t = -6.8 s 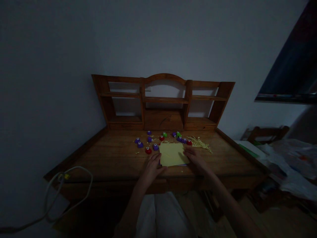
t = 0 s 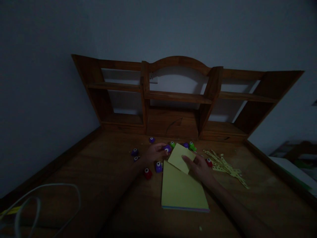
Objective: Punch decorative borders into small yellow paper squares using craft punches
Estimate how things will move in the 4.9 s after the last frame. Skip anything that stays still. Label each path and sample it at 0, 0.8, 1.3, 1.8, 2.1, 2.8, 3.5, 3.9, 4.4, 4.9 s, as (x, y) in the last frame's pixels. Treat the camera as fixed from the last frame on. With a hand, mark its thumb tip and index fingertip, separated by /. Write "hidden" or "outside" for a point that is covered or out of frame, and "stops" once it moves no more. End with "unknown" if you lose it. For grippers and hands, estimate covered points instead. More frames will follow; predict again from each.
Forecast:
small yellow paper square: (181, 158) (180, 160) (178, 165) (178, 166) (178, 166) (177, 167) (176, 161) (178, 161) (180, 157) (185, 154)
purple craft punch: (167, 150) (168, 154) (169, 155) (169, 155) (169, 154) (169, 154) (166, 150) (166, 149) (164, 148) (155, 149)
left hand: (169, 154)/(169, 148) (171, 160)/(171, 151) (173, 160)/(173, 155) (173, 159)/(173, 156) (173, 159)/(173, 156) (173, 158)/(173, 156) (173, 154)/(171, 153) (171, 150)/(170, 152) (170, 148)/(171, 151) (159, 150)/(157, 149)
right hand: (186, 156)/(182, 156) (185, 158)/(182, 156) (181, 161)/(178, 162) (181, 162)/(179, 163) (181, 162)/(179, 165) (179, 163)/(178, 165) (180, 161)/(177, 162) (182, 159)/(180, 164) (185, 157)/(182, 160) (189, 154)/(186, 156)

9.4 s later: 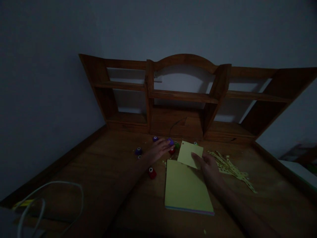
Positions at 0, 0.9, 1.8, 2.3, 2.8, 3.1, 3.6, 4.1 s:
small yellow paper square: (190, 155) (189, 156) (186, 159) stops
right hand: (195, 154)/(192, 156) (193, 157)/(189, 157) (190, 159)/(188, 162) (189, 159)/(187, 161) (189, 160)/(187, 163) (188, 160)/(187, 163) (188, 161)/(186, 164) (189, 160)/(186, 161)

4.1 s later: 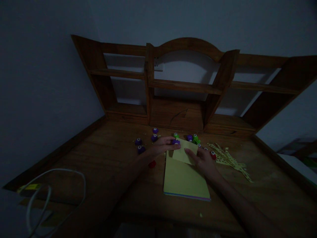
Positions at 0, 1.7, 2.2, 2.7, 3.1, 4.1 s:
purple craft punch: (176, 142) (165, 134) (167, 137) (174, 144) (175, 143) (176, 146)
left hand: (180, 147)/(181, 145) (172, 134)/(172, 134) (169, 138)/(169, 136) (176, 149)/(178, 141) (176, 148)/(178, 141) (180, 152)/(180, 145)

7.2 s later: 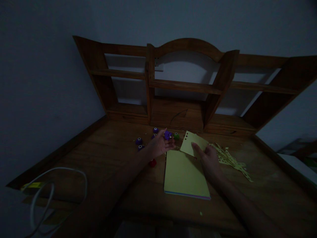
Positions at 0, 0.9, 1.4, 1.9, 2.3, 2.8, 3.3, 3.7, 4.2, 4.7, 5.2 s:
purple craft punch: (167, 135) (163, 133) (164, 132) (164, 143) (162, 148) stops
left hand: (168, 129)/(171, 137) (165, 125)/(169, 136) (168, 132)/(164, 134) (170, 142)/(162, 144) (169, 141)/(163, 142) (160, 134)/(155, 131) (157, 138)/(155, 134) (158, 139)/(156, 135) (157, 141)/(158, 136) (159, 141)/(158, 137) (160, 140)/(158, 137)

